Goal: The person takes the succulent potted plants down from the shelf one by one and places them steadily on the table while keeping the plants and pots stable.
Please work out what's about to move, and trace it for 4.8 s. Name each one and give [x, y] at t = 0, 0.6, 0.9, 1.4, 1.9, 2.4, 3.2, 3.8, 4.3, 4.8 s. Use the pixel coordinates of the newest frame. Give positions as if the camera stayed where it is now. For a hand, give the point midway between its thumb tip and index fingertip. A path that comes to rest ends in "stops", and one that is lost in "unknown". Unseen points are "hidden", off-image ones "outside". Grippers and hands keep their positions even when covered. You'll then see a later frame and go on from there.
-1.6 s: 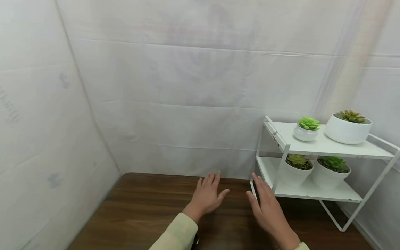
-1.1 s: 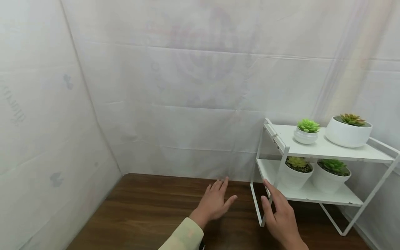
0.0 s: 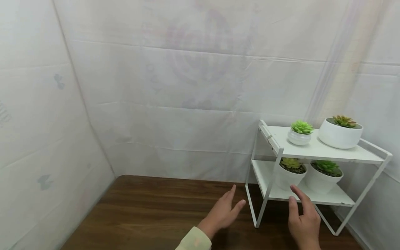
right hand: [289, 191] [309, 191] [317, 191] [332, 191] [348, 192] [361, 196] [354, 203] [350, 201] stops

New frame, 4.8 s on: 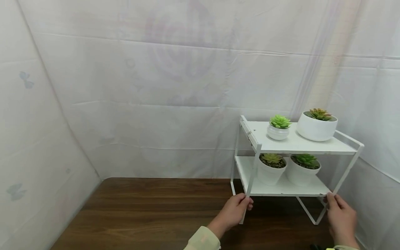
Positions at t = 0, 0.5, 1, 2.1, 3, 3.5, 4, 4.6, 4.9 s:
white two-tier metal shelf: [292, 164] [291, 164] [291, 164] [288, 163] [287, 164] [286, 163] [284, 163] stops

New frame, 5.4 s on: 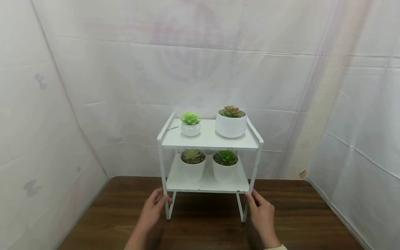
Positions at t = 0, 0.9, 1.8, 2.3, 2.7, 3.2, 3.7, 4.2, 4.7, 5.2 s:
left hand: [163, 192] [169, 181] stops
right hand: [244, 190] [244, 190] [244, 192] [243, 195] [244, 194] [245, 195] [238, 190] [234, 185] [230, 180] [230, 178]

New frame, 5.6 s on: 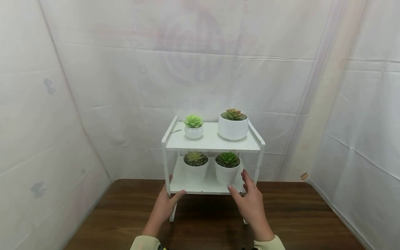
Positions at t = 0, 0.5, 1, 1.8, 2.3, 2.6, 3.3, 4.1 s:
green succulent in tapered white pot: [227, 169] [227, 169] [227, 169] [227, 169] [227, 169] [227, 169] [228, 172] [228, 177]
right hand: [231, 178] [230, 176] [229, 172] [227, 167] [226, 166] [226, 166] [226, 168] [226, 174]

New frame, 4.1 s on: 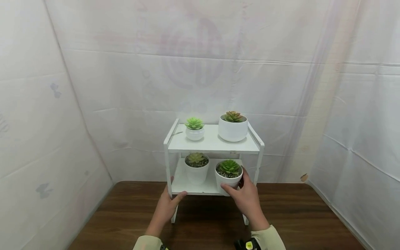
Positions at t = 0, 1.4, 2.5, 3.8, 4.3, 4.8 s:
green succulent in tapered white pot: [229, 178] [237, 189] [245, 193] [257, 195] [262, 195] [265, 195]
right hand: [226, 174] [234, 186] [243, 191] [258, 193] [261, 193] [265, 193]

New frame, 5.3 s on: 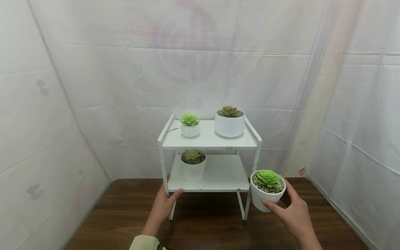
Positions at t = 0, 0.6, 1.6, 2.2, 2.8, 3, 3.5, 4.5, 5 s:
green succulent in tapered white pot: [267, 190] [270, 189] [271, 188] [269, 189] [268, 190] [267, 191] [266, 192] [265, 196] [264, 199]
right hand: [268, 187] [270, 186] [270, 185] [268, 186] [267, 188] [266, 189] [265, 190] [263, 196] [262, 199]

